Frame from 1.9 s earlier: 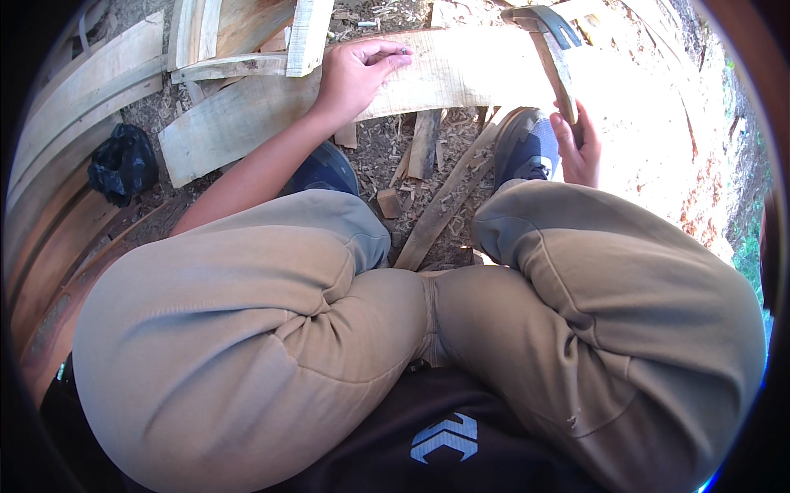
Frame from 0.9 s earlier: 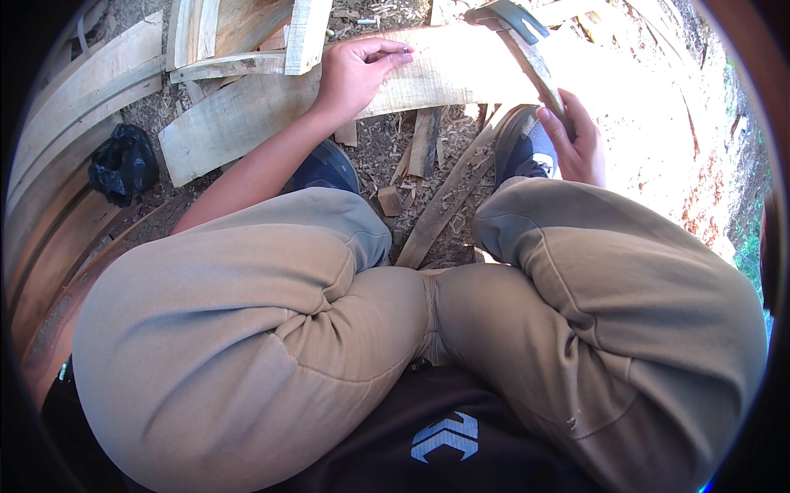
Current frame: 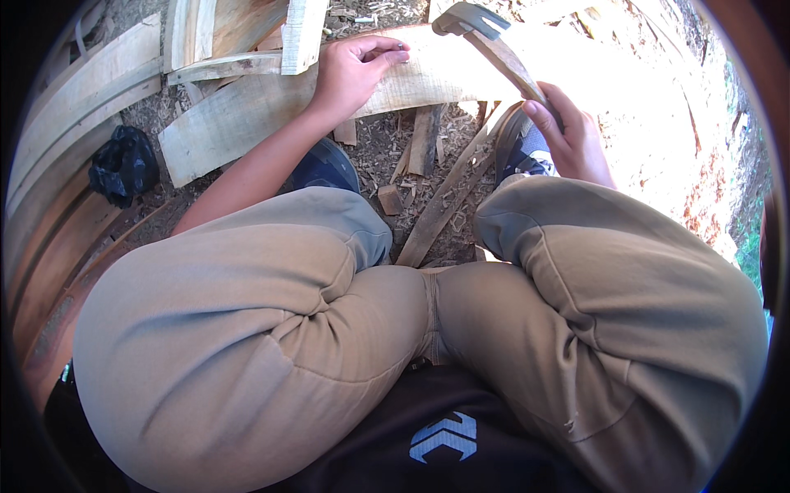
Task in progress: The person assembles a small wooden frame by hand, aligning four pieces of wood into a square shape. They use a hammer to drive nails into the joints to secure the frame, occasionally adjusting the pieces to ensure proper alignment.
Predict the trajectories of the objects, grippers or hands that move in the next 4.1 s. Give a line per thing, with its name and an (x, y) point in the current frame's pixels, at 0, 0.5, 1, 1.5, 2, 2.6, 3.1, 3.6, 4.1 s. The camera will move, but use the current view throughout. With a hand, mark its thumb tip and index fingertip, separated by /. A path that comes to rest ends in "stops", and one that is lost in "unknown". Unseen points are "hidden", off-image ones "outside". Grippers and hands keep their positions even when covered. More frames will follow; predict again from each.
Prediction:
claw hammer with wooden handle: (501, 55) (502, 55) (479, 63) (473, 54) (475, 51) (513, 53) (567, 60) (566, 72) (580, 84)
metal nail: hidden hidden hidden hidden hidden (391, 64) (389, 67) (386, 71) (389, 81)
left hand: (402, 54)/(404, 47) (404, 56)/(405, 48) (406, 59)/(403, 54) (407, 59)/(403, 54) (408, 55)/(406, 48) (397, 36)/(401, 30) (381, 75)/(380, 65) (388, 80)/(380, 66) (390, 88)/(378, 71)
right hand: (527, 105)/(536, 88) (531, 104)/(539, 90) (519, 115)/(519, 95) (514, 101)/(515, 81) (515, 99)/(515, 85) (534, 102)/(536, 95) (575, 102)/(590, 92) (560, 97)/(586, 71) (436, 102)/(423, 77)

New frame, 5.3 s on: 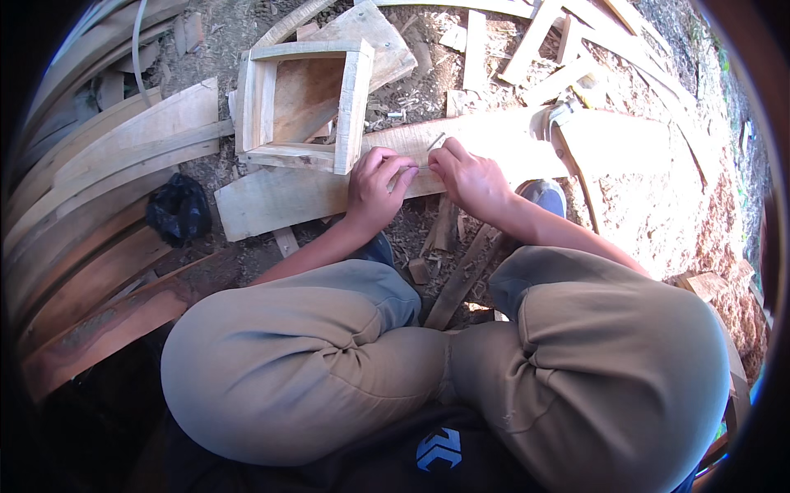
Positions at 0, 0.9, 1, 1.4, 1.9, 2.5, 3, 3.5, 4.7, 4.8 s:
claw hammer with wooden handle: (576, 160) (576, 160) (576, 160) (576, 160) (576, 160) (576, 160) (576, 160) (576, 160) (577, 152) (593, 150)
metal nail: (420, 166) (428, 156) (430, 156) (432, 154) (438, 164) (438, 163) (439, 166) (443, 168) (449, 163) (449, 164)
left hand: (413, 171)/(408, 164) (425, 171)/(421, 153) (424, 171)/(422, 153) (421, 166)/(421, 156) (431, 167)/(430, 158) (427, 171)/(426, 161) (430, 172)/(427, 166) (431, 170)/(430, 167) stops
right hand: (435, 168)/(437, 162) (448, 161)/(447, 152) (450, 158)/(449, 151) (450, 156)/(451, 153) (441, 165)/(437, 163) (455, 166)/(453, 158) (455, 168)/(452, 161) (463, 168)/(456, 164) (587, 197)/(597, 186) (591, 199)/(601, 190)

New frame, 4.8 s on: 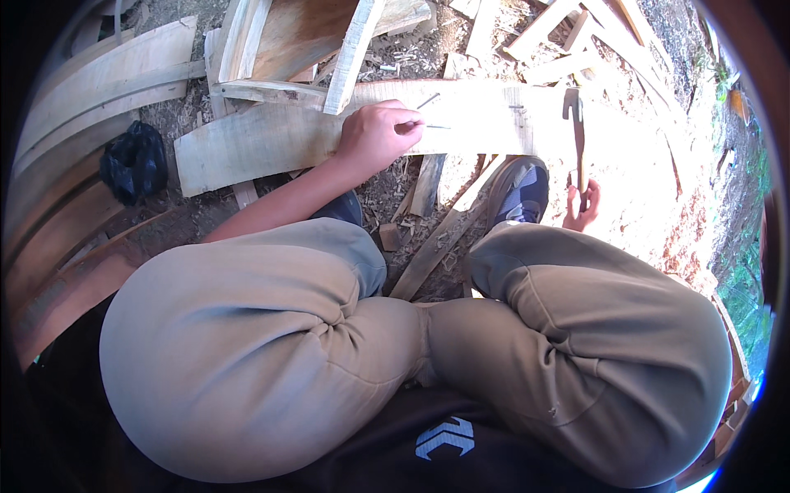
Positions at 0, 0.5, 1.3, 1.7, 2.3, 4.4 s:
claw hammer with wooden handle: (579, 138) (497, 151) (493, 148) (499, 141) (496, 142) (506, 141)
right hand: (570, 184)/(581, 177) (523, 194)/(527, 178) (513, 194)/(520, 173) (512, 195)/(530, 176) (515, 191)/(531, 174) (524, 189)/(531, 177)

